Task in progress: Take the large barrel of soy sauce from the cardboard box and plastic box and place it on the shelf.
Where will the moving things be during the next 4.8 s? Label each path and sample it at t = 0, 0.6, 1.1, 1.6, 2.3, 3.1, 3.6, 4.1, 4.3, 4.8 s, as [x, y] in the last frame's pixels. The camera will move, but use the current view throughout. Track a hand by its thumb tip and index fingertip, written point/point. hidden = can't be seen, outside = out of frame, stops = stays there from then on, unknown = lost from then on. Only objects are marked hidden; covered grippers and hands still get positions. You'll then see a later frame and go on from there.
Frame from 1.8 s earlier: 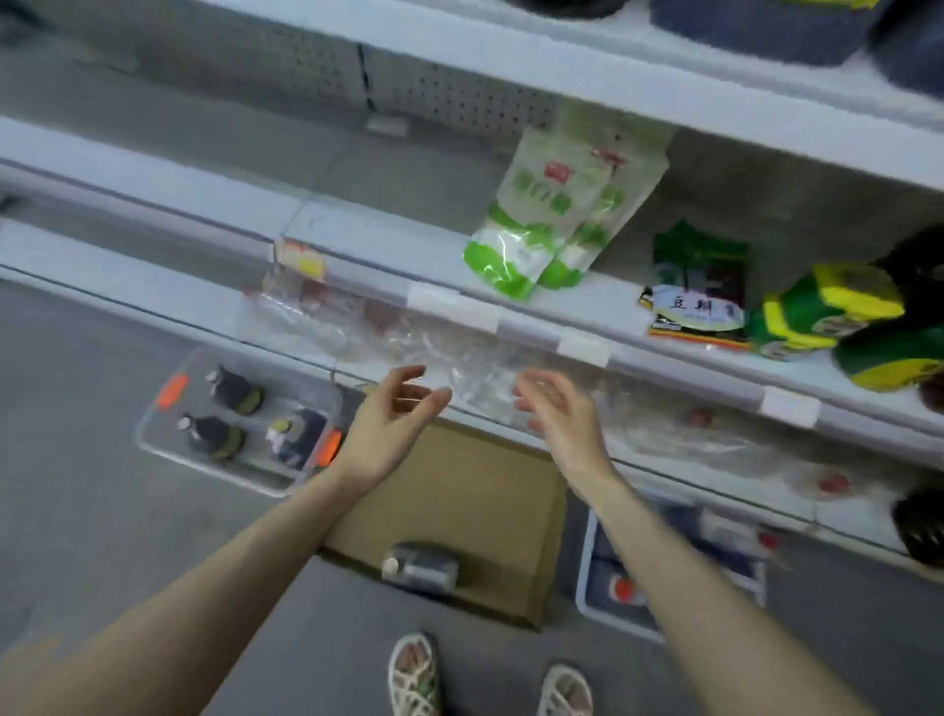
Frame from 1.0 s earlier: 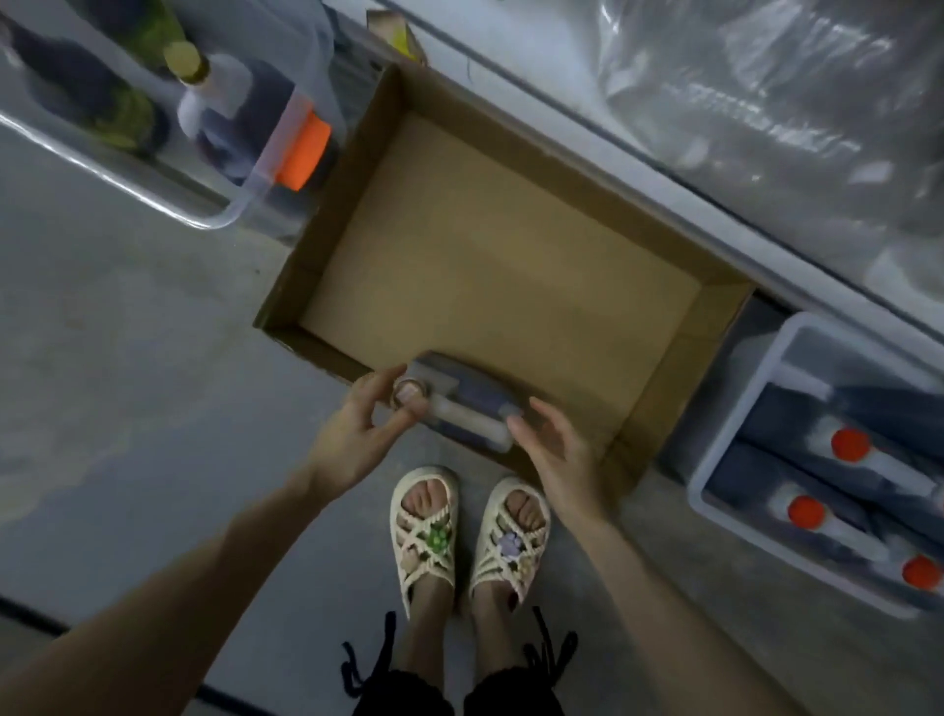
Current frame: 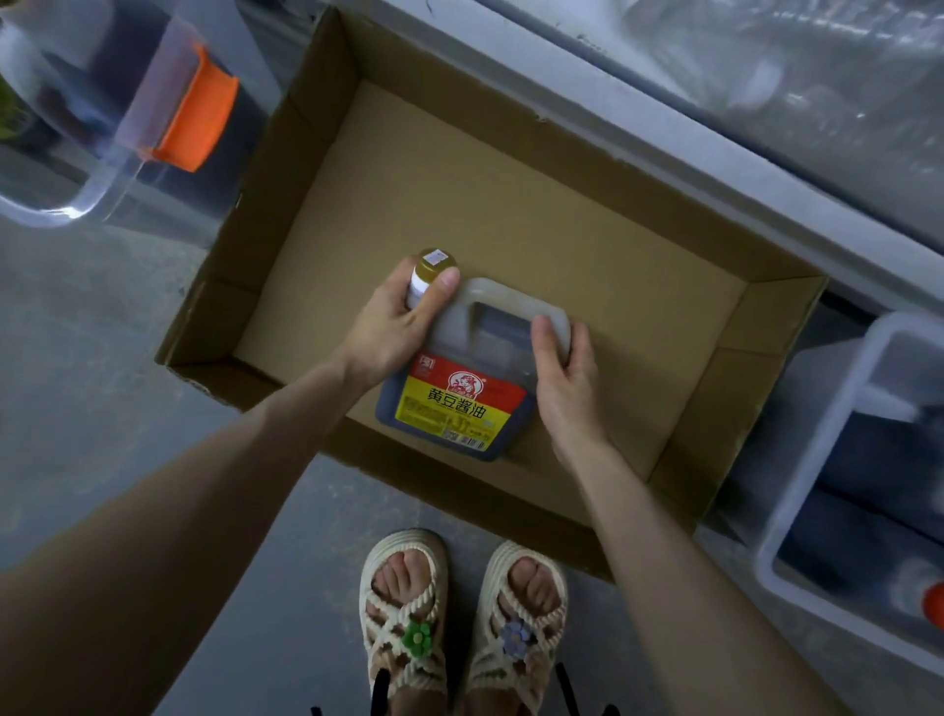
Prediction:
square soy sauce jug with gold cap: [465, 376] [619, 390] hidden hidden hidden hidden hidden hidden hidden hidden
left hand: [455, 272]/[452, 284] outside/[574, 40] unknown
right hand: [536, 320]/[544, 316] [898, 127]/[823, 166] unknown

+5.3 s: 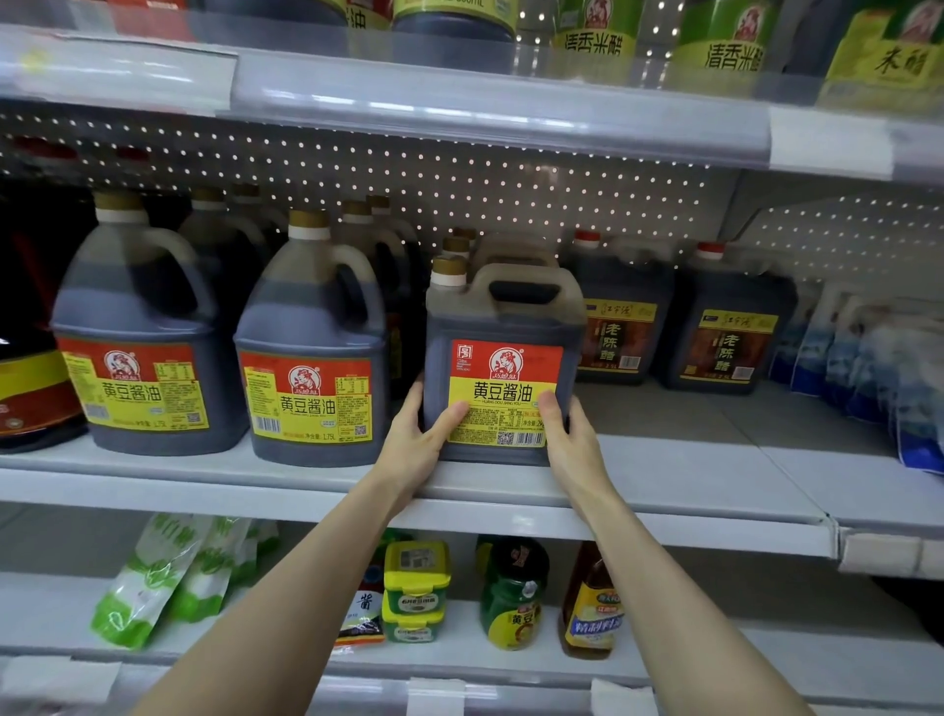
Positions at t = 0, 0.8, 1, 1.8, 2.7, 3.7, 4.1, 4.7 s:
left hand: [464, 401]/[444, 374] [464, 402]/[435, 375] [465, 403]/[436, 375] [468, 402]/[439, 381] [509, 566]/[481, 525] outside outside outside
right hand: [540, 390]/[536, 388] [543, 393]/[536, 387] [543, 392]/[536, 387] [541, 391]/[536, 388] [605, 570]/[608, 553] outside outside outside

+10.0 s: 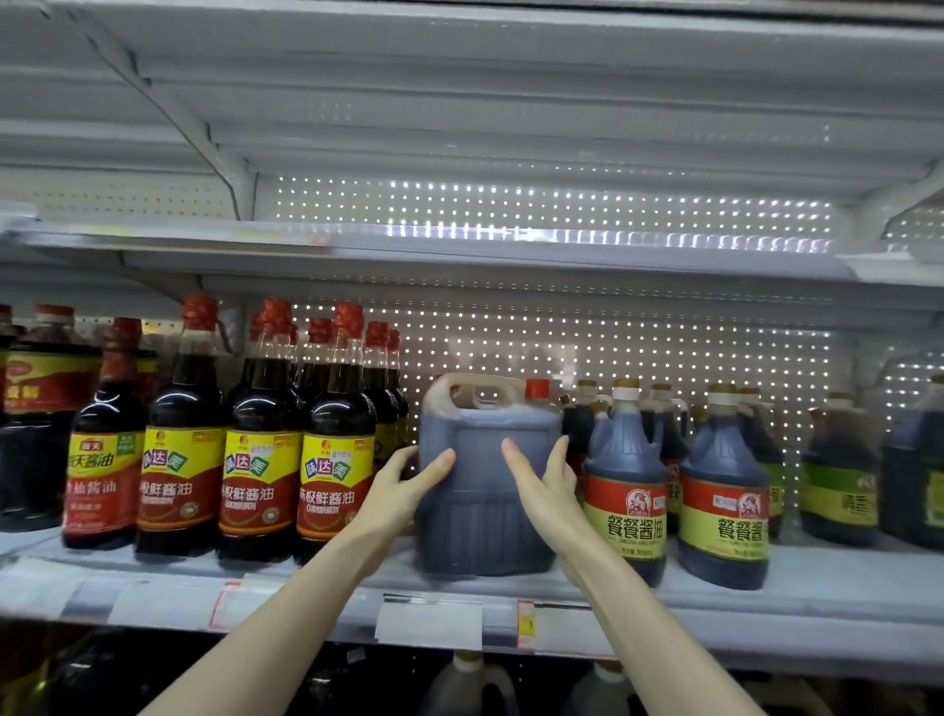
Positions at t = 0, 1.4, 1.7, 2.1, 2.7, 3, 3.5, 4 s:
left hand: [451, 447]/[439, 441] [466, 487]/[436, 465] [476, 497]/[447, 475] [459, 481]/[432, 461] [483, 470]/[423, 446] [493, 469]/[416, 444] [486, 486]/[431, 463] [485, 490]/[419, 461]
right hand: [508, 437]/[565, 426] [469, 433]/[501, 427] [485, 443]/[477, 444] [501, 435]/[480, 447] [525, 427]/[498, 438] [498, 423]/[539, 409] [550, 440]/[563, 420] [546, 452]/[538, 442]

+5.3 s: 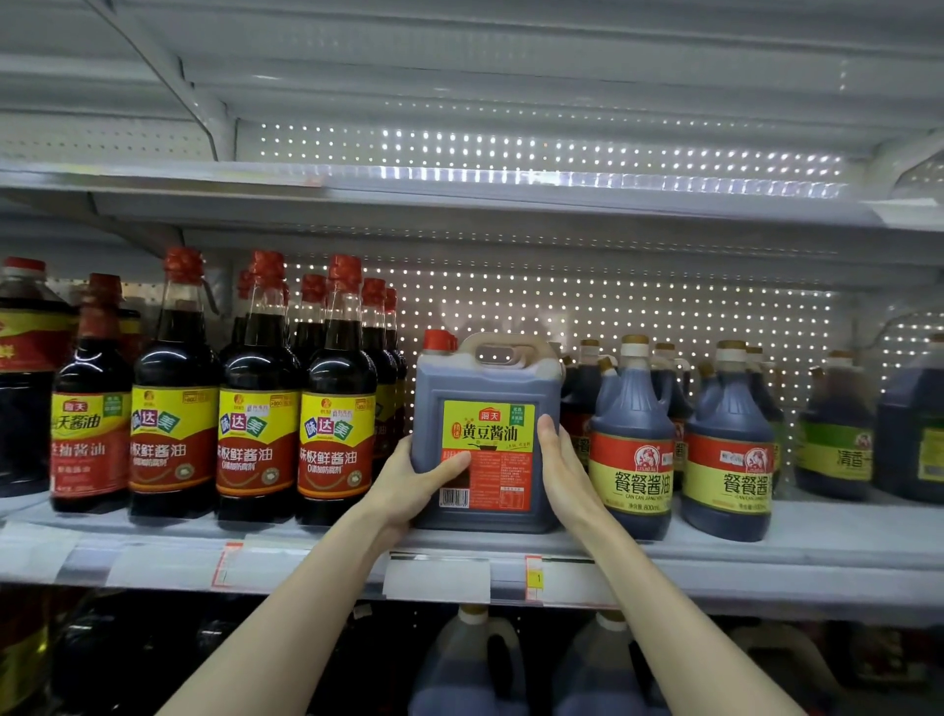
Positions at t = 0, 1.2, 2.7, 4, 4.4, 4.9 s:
left hand: [470, 455]/[443, 437] [468, 453]/[440, 434] [450, 468]/[410, 426] outside outside unknown
right hand: [542, 409]/[537, 406] [543, 416]/[528, 410] [541, 444]/[557, 423] outside outside outside

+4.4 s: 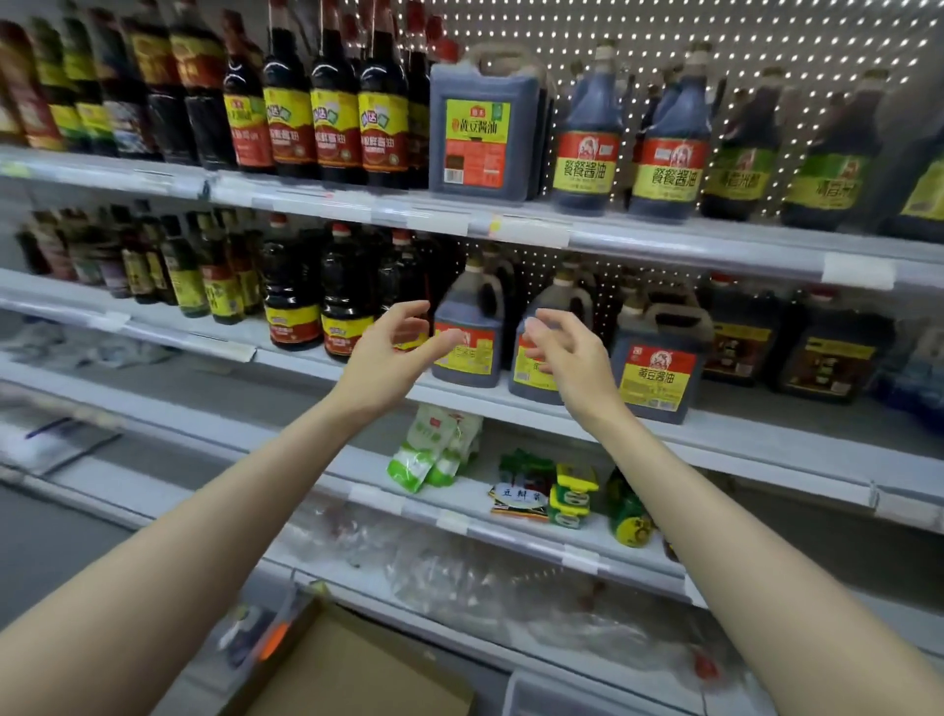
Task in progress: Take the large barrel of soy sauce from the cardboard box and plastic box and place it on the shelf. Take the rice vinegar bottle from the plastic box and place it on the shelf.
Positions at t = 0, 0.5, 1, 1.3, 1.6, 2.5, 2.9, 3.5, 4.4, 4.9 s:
large rice vinegar jug with green and yellow label: hidden [250, 635] [250, 635] [250, 635] [250, 635] [251, 629] [232, 612] [210, 472] [185, 218] [730, 280]
left hand: [460, 328]/[433, 298] [141, 308]/[145, 281] [66, 361]/[74, 351] [127, 413]/[140, 418] [169, 495]/[169, 495] [198, 605]/[194, 613] [192, 577]/[190, 587] [164, 457]/[215, 430] [52, 239]/[184, 154] [555, 317]/[683, 120]
right hand: [528, 317]/[530, 309] [242, 285]/[264, 282] [137, 348]/[155, 350] [185, 421]/[193, 424] [208, 498]/[208, 501] [236, 592]/[248, 607] [228, 574]/[232, 574] [193, 413]/[182, 422] [59, 26]/outside unknown

